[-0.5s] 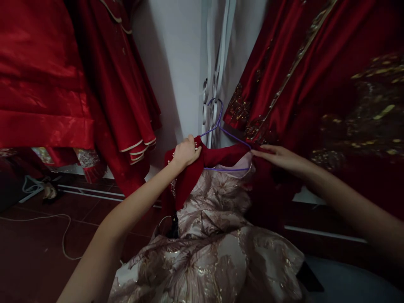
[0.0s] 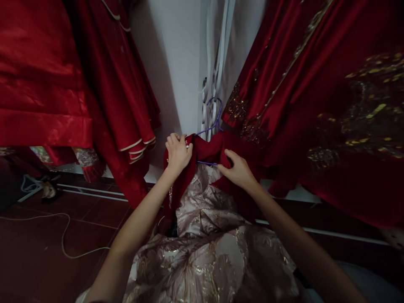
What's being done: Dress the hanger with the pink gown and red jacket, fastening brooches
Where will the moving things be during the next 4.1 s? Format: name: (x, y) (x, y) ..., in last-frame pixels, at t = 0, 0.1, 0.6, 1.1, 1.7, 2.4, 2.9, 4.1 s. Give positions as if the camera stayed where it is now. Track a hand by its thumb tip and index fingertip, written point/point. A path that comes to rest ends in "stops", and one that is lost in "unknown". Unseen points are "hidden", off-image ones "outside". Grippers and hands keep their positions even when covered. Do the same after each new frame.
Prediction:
red jacket with brooches: (213, 159) (213, 159) (214, 170) (215, 165) (219, 166) (215, 169) stops
purple wire hanger: (215, 140) (217, 132) stops
left hand: (189, 144)/(186, 138) (184, 148)/(182, 141) (208, 163)/(209, 159) (195, 171)/(195, 163) (200, 168)/(201, 162) (207, 172)/(204, 163) (206, 175)/(206, 171) (204, 175)/(207, 170)
right hand: (218, 165)/(225, 164) (226, 166)/(231, 163) (215, 165)/(213, 162) (215, 174)/(219, 169) (217, 175)/(221, 170) (214, 172)/(213, 166) (214, 171)/(211, 165) (214, 184)/(218, 171)

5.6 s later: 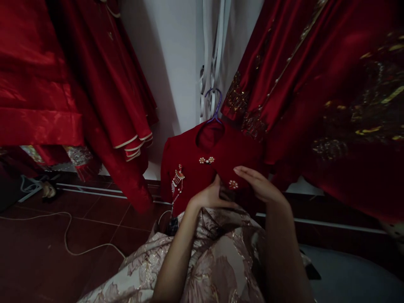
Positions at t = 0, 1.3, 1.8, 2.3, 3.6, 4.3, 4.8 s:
left hand: (237, 205)/(234, 180) (196, 174)/(193, 173) (194, 177)/(196, 176) (182, 177)/(182, 171) (185, 171)/(184, 167) (180, 184)/(183, 179) (174, 195)/(170, 180)
right hand: (236, 172)/(232, 170) (213, 184)/(221, 169) (195, 182)/(202, 175) (200, 177)/(206, 179) (189, 168)/(188, 167) (202, 185)/(205, 185) (208, 188)/(207, 188)

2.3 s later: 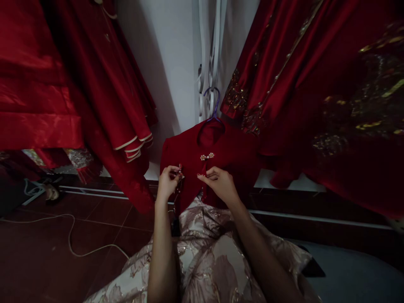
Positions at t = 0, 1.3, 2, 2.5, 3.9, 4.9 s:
left hand: (182, 177)/(182, 171) (185, 171)/(184, 167) (181, 184)/(183, 179) (175, 195)/(171, 180) (195, 193)/(191, 191) (194, 195)/(192, 190)
right hand: (200, 176)/(206, 178) (189, 167)/(188, 167) (202, 184)/(206, 185) (208, 187)/(207, 187) (194, 187)/(195, 185) (195, 188)/(197, 186)

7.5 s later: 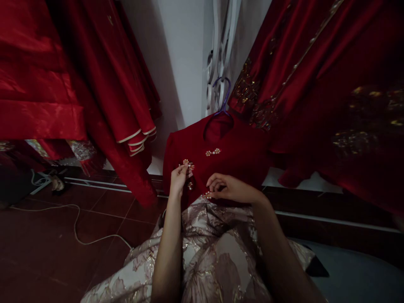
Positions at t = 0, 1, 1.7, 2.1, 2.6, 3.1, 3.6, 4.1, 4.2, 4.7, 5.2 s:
red jacket with brooches: (216, 162) (222, 162) (226, 163) (224, 161) (223, 143) (187, 178) stops
pink brocade gown: (213, 241) (213, 241) (213, 241) (213, 241) (213, 241) (218, 229) (219, 228) (220, 237) (221, 237) (219, 236) (218, 234)
left hand: (188, 164)/(191, 165) (219, 154)/(215, 151) (218, 152)/(217, 154) (203, 147)/(199, 135) (168, 136)/(166, 127) (179, 147)/(177, 134) (172, 141)/(168, 143) (220, 184)/(216, 184) (232, 177)/(227, 176) (233, 179)/(229, 176) (226, 179)/(220, 179)
right hand: (212, 197)/(208, 187) (226, 207)/(221, 195) (224, 138)/(223, 133) (221, 133)/(243, 133) (246, 143)/(257, 145) (266, 138)/(263, 138) (273, 140)/(272, 138) (261, 168)/(255, 168) (263, 168)/(257, 168) (271, 153)/(266, 155) (302, 154)/(301, 154)

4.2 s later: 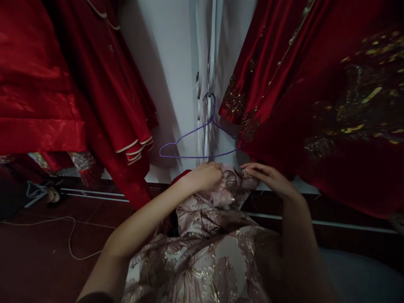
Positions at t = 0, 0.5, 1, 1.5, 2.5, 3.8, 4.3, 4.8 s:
red jacket with brooches: (179, 181) (179, 181) (179, 181) (179, 181) (179, 181) (166, 193) (155, 167) (180, 165)
pink brocade gown: (210, 237) (208, 237) (208, 235) (209, 235) (205, 232) (204, 228) (205, 227) (205, 231)
left hand: (221, 181)/(217, 181) (222, 183)/(219, 180) (215, 183)/(210, 183) (225, 183)/(220, 184) (165, 160)/(166, 159) (169, 179)/(168, 181) (178, 128)/(175, 127) (195, 130)/(195, 125)
right hand: (248, 172)/(244, 173) (254, 158)/(251, 160) (281, 158)/(281, 158) (267, 149)/(265, 148) (257, 134)/(258, 136) (248, 137)/(253, 139) (247, 139)/(251, 140) (222, 141)/(231, 148)

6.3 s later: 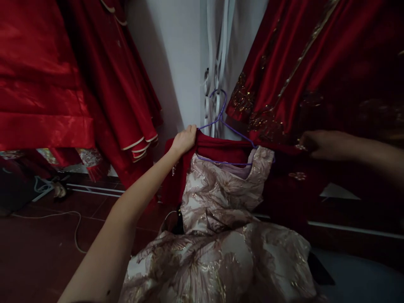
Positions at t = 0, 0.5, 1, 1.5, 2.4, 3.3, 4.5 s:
purple wire hanger: (220, 141) (222, 138) (217, 132) (220, 122) stops
left hand: (193, 134)/(194, 132) (198, 137)/(199, 135) (191, 142)/(189, 135) (210, 156)/(213, 155) (212, 167)/(212, 165) (218, 169)/(218, 169) (218, 172)/(219, 170)
right hand: (310, 154)/(304, 146) (260, 137)/(253, 137) (223, 158)/(227, 152) (220, 161)/(217, 159) (220, 168)/(217, 160) (224, 166)/(218, 159) (221, 170)/(219, 158)

